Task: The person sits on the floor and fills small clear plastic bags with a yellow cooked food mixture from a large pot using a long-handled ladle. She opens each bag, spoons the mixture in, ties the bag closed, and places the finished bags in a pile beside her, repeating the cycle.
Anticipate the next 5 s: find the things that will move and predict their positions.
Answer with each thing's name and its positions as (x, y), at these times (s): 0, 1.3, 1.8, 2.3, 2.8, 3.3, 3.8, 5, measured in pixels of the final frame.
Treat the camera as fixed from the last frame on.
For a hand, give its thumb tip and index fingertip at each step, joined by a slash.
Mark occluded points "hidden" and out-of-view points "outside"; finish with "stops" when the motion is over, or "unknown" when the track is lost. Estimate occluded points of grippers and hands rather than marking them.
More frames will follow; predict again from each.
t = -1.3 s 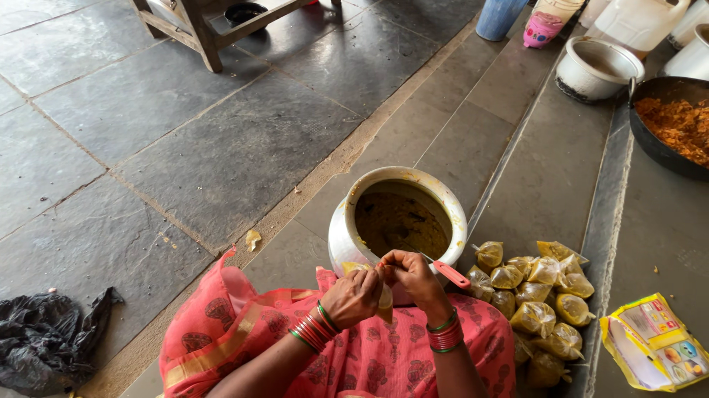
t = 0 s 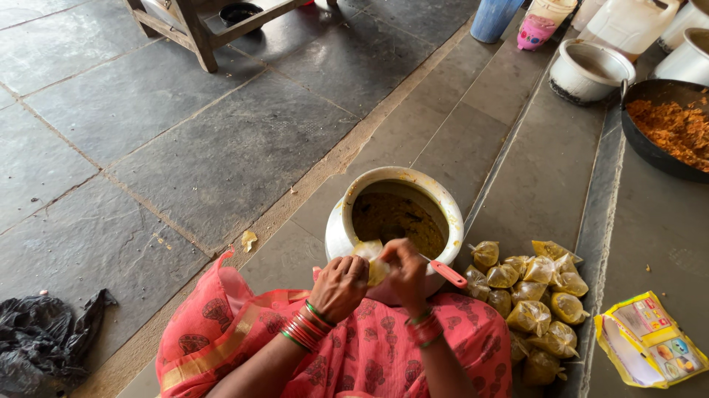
small clear plastic bag of yellow food: (372, 265) (370, 287) (367, 284) (342, 282) (340, 294) (383, 305) outside outside
left hand: (362, 277)/(362, 264) (358, 282)/(363, 269) (350, 290)/(350, 286) (331, 282)/(337, 282) (325, 273)/(335, 265) (367, 302)/(372, 288) (372, 333)/(385, 285) (333, 331)/(341, 300)
right hand: (386, 253)/(385, 255) (378, 263)/(375, 263) (377, 279)/(369, 268) (348, 288)/(348, 281) (353, 281)/(361, 281) (369, 343)/(402, 274) outside outside

